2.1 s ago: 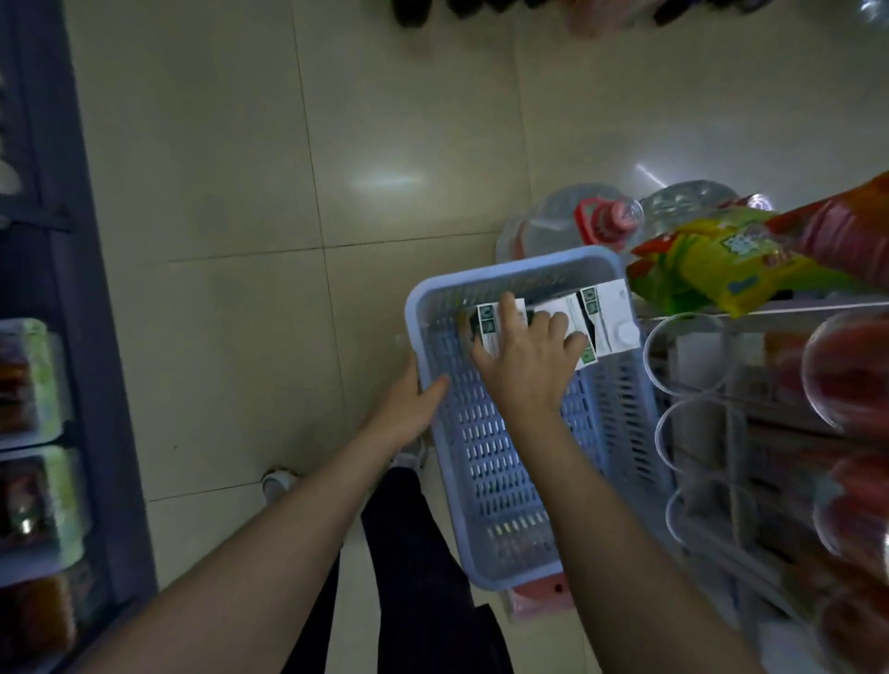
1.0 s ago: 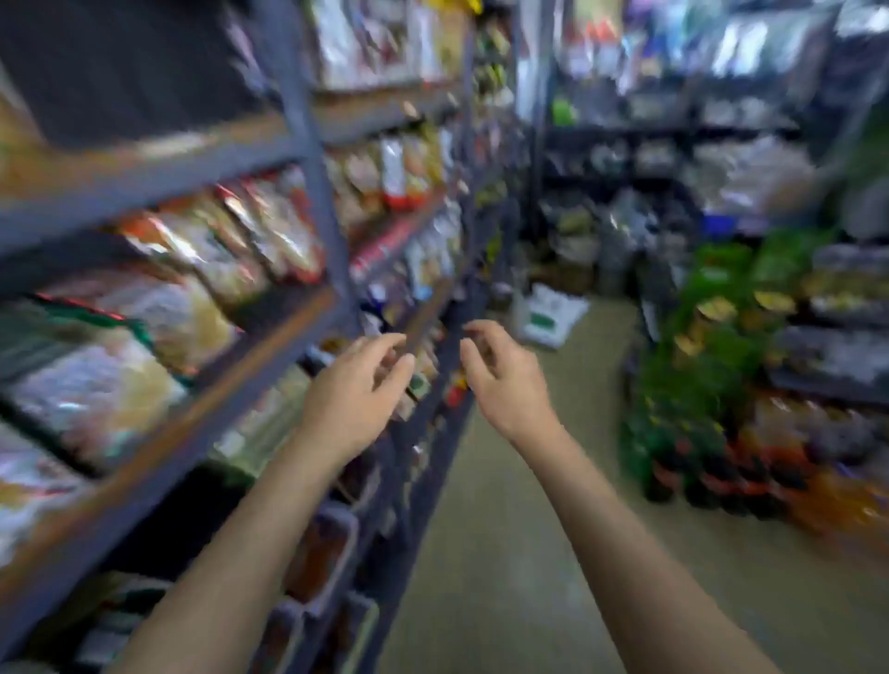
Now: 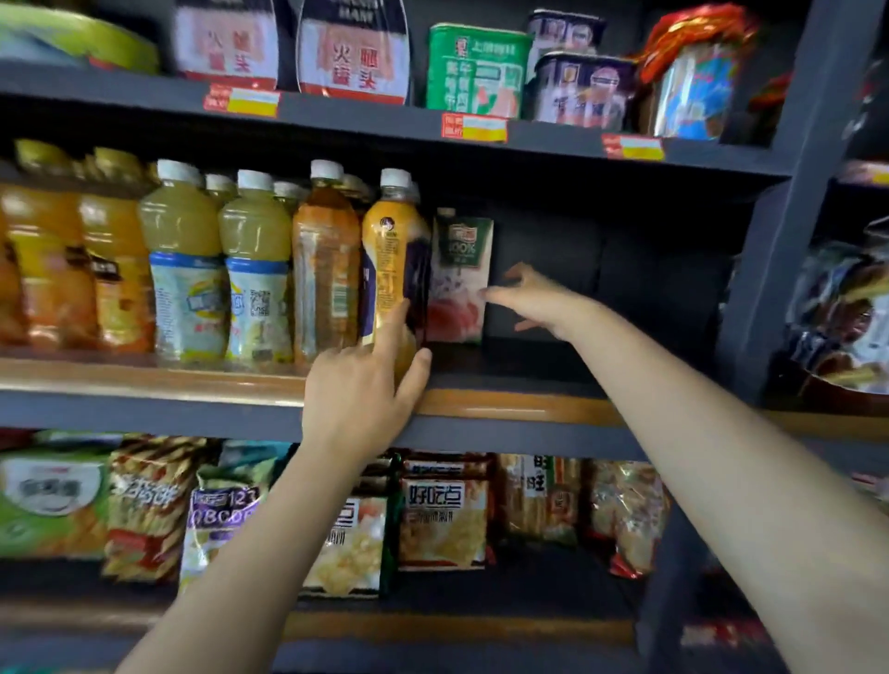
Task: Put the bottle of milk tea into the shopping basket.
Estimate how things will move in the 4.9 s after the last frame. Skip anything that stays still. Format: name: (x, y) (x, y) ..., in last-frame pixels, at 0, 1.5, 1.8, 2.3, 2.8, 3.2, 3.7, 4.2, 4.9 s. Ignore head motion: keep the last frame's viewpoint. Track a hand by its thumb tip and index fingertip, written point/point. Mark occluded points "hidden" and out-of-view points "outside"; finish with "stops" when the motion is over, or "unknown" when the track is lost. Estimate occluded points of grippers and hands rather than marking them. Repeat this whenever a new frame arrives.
peach juice carton: (458, 278) (456, 281) (472, 282) (519, 300) (529, 528) outside outside outside outside
left hand: (420, 344)/(394, 298) (420, 349)/(393, 301) (420, 351)/(393, 297) (409, 334)/(398, 306) (528, 479)/(513, 455) (540, 596)/(534, 576) outside/(527, 614) (565, 651)/(562, 628) (536, 631)/(544, 633)
right hand: (476, 288)/(506, 273) (451, 255)/(467, 266) (469, 255)/(480, 268) (517, 235)/(498, 255) (551, 459)/(539, 442) (594, 598)/(578, 563) (606, 639)/(560, 625) outside/(559, 587) (587, 665)/(543, 644)

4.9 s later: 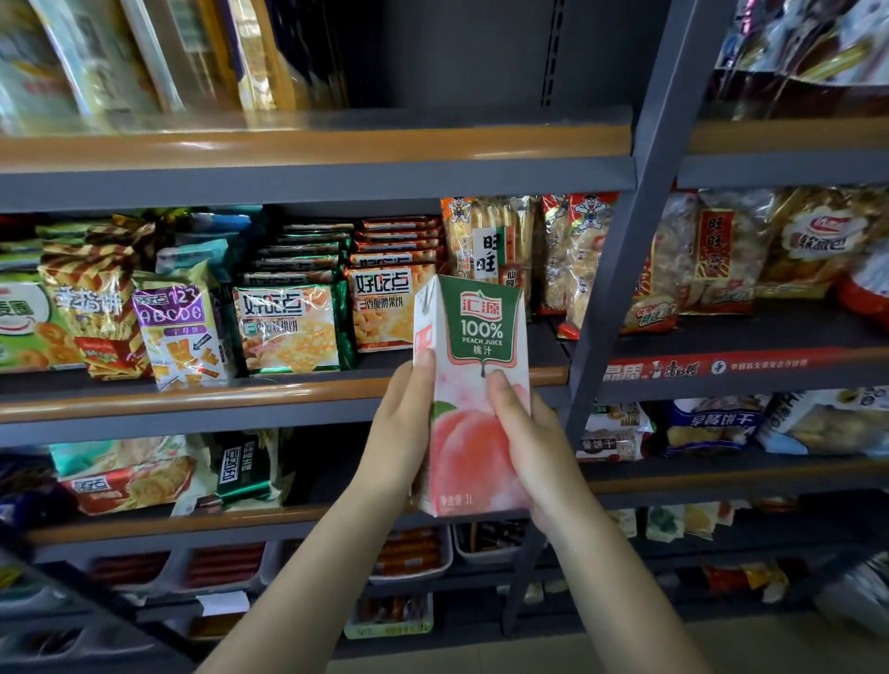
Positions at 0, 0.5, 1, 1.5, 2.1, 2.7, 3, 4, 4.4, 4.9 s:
peach juice carton: (474, 396) (456, 383) (457, 345) (446, 340) (459, 376) (467, 380) (474, 278) outside (494, 18) (502, 17)
left hand: (446, 351)/(463, 359) (456, 383)/(451, 359) (424, 304)/(446, 334) (440, 354)/(418, 305) (462, 386)/(437, 332) (468, 359)/(460, 340) (469, 259)/(475, 222) (390, 52)/(374, 130) (400, 65)/(371, 145) (404, 64)/(373, 145)
right hand: (494, 373)/(468, 373) (466, 394)/(463, 358) (482, 309)/(455, 328) (448, 359)/(455, 335) (507, 334)/(484, 339) (478, 352)/(476, 314) (486, 275)/(473, 238) (442, 6)/outside (444, 8)/outside (455, 16)/outside

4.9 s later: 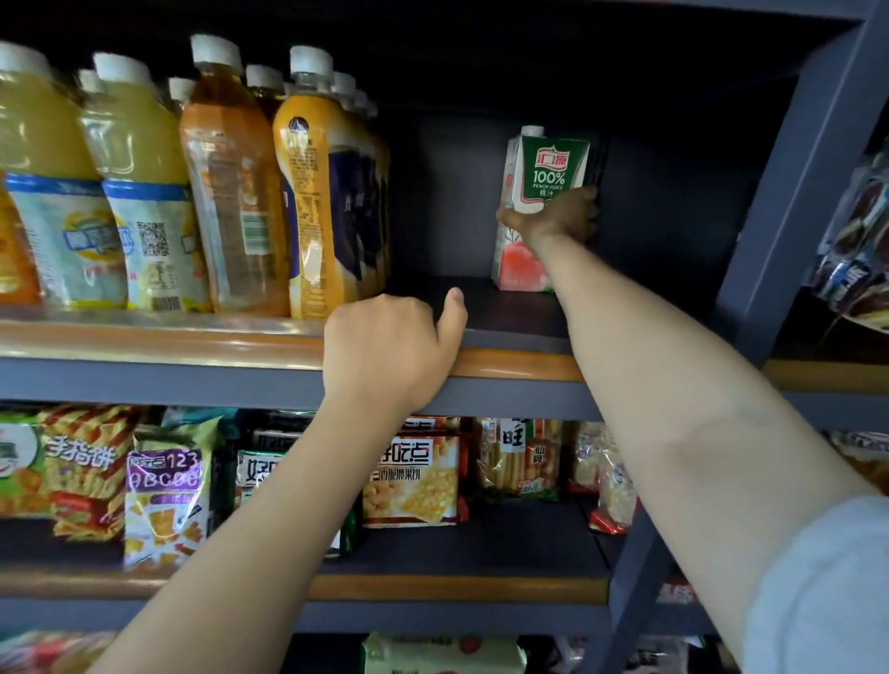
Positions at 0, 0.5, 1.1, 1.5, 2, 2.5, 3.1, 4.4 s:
yellow and purple milk tea bottle: (322, 188) (322, 188) (359, 188) (289, 184) (45, 602) outside outside outside
left hand: (456, 281)/(416, 349) (327, 290)/(307, 303) (256, 298)/(235, 249) (236, 299)/(231, 268) outside/(56, 540) outside outside outside
right hand: (498, 211)/(574, 202) (422, 211)/(453, 222) (317, 231)/(357, 189) (246, 236)/(303, 160) (118, 507)/(66, 564) outside outside outside

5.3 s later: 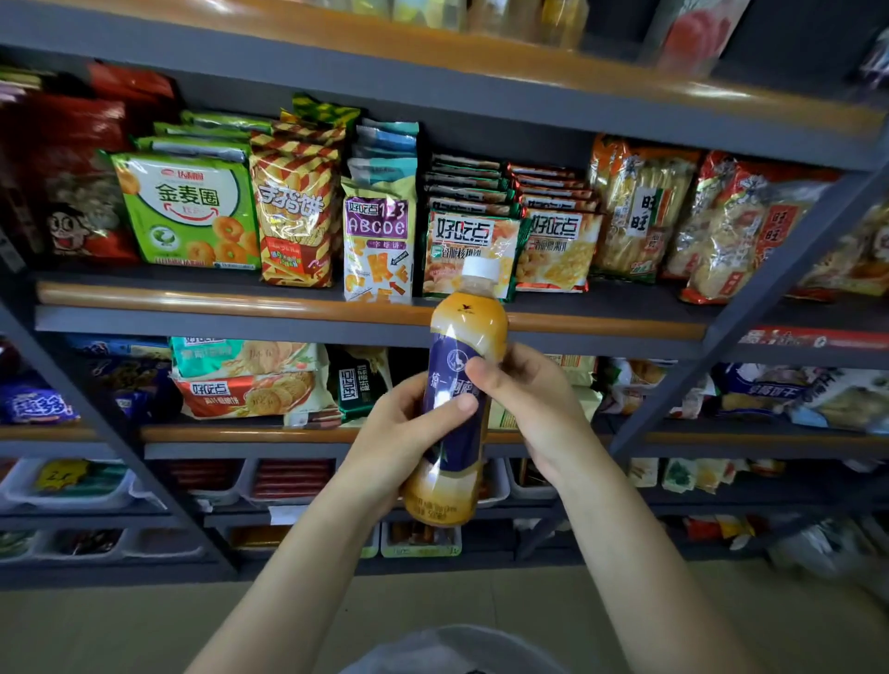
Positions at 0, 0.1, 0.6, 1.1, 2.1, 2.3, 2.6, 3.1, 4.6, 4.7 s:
yellow and purple milk tea bottle: (458, 393) (456, 392) (425, 364) (459, 321) (434, 370) (438, 355) (452, 365) (475, 385) outside outside
left hand: (477, 402)/(473, 387) (474, 401)/(456, 376) (431, 359)/(439, 348) (436, 303)/(434, 268) (431, 358)/(431, 350) (424, 345)/(447, 334) (441, 362)/(450, 334) (496, 371)/(488, 326) (678, 9)/(625, 77) (668, 9)/(631, 77)
right hand: (469, 368)/(463, 355) (465, 362)/(464, 353) (441, 370)/(423, 363) (499, 292)/(451, 280) (451, 362)/(446, 348) (466, 359)/(447, 334) (471, 378)/(455, 346) (513, 369)/(484, 368) outside outside

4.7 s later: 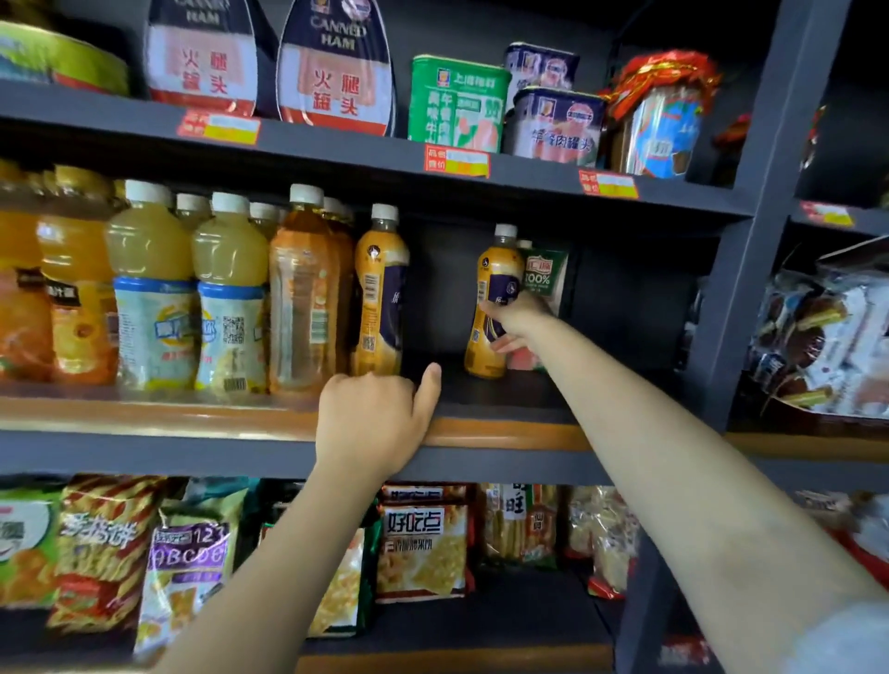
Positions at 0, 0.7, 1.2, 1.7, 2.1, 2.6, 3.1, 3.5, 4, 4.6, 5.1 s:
yellow and purple milk tea bottle: (381, 292) (381, 292) (381, 292) (397, 302) (442, 342) (243, 656) outside outside outside outside outside
left hand: (428, 365)/(395, 425) (426, 361)/(393, 418) (365, 372)/(336, 401) (357, 375)/(329, 407) (350, 370)/(333, 383) (262, 644)/(271, 595) outside outside outside outside outside
right hand: (477, 301)/(501, 313) (450, 322)/(451, 318) (378, 309)/(392, 302) (373, 325)/(395, 285) (401, 345)/(432, 338) (273, 602)/(263, 601) outside outside outside outside outside

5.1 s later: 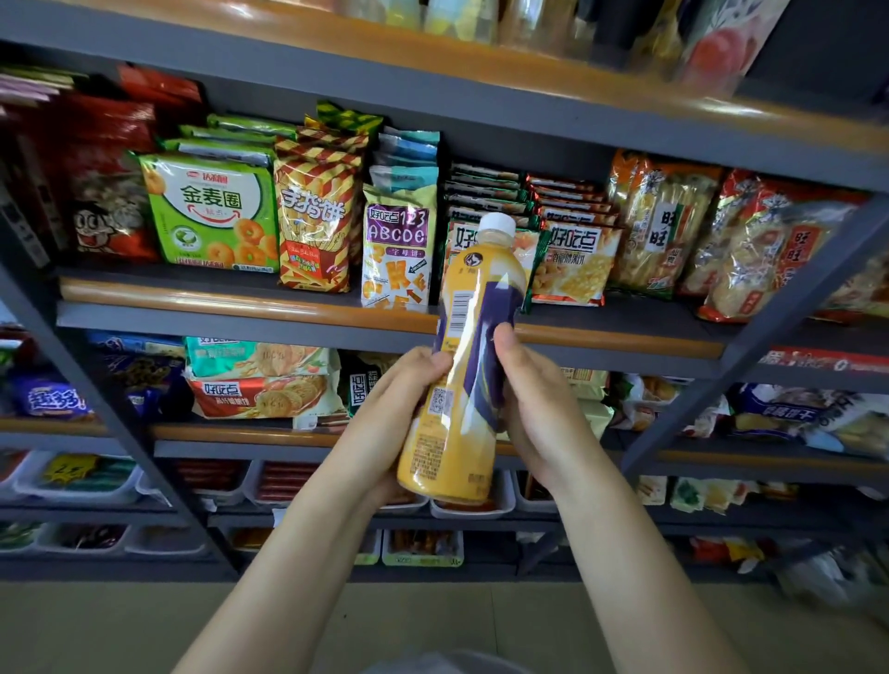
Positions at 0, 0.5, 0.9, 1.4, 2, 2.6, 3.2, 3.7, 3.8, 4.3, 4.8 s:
yellow and purple milk tea bottle: (468, 361) (460, 363) (460, 368) (459, 361) (464, 360) (455, 363) (462, 332) (439, 383) (457, 367) (835, 49) outside
left hand: (469, 357)/(463, 372) (448, 358)/(470, 364) (443, 351)/(452, 350) (440, 357)/(448, 334) (482, 399)/(452, 330) (436, 340)/(428, 311) (451, 317)/(436, 287) (437, 383)/(425, 365) (448, 368)/(440, 344) (711, 68)/(718, 60) (712, 27)/(682, 56)
right hand: (494, 335)/(453, 345) (481, 339)/(456, 341) (459, 370)/(459, 359) (481, 356)/(457, 342) (491, 351)/(467, 325) (452, 359)/(454, 336) (490, 301)/(445, 308) (448, 388)/(438, 379) (463, 373)/(453, 366) (742, 104)/(778, 81) (787, 6)/outside

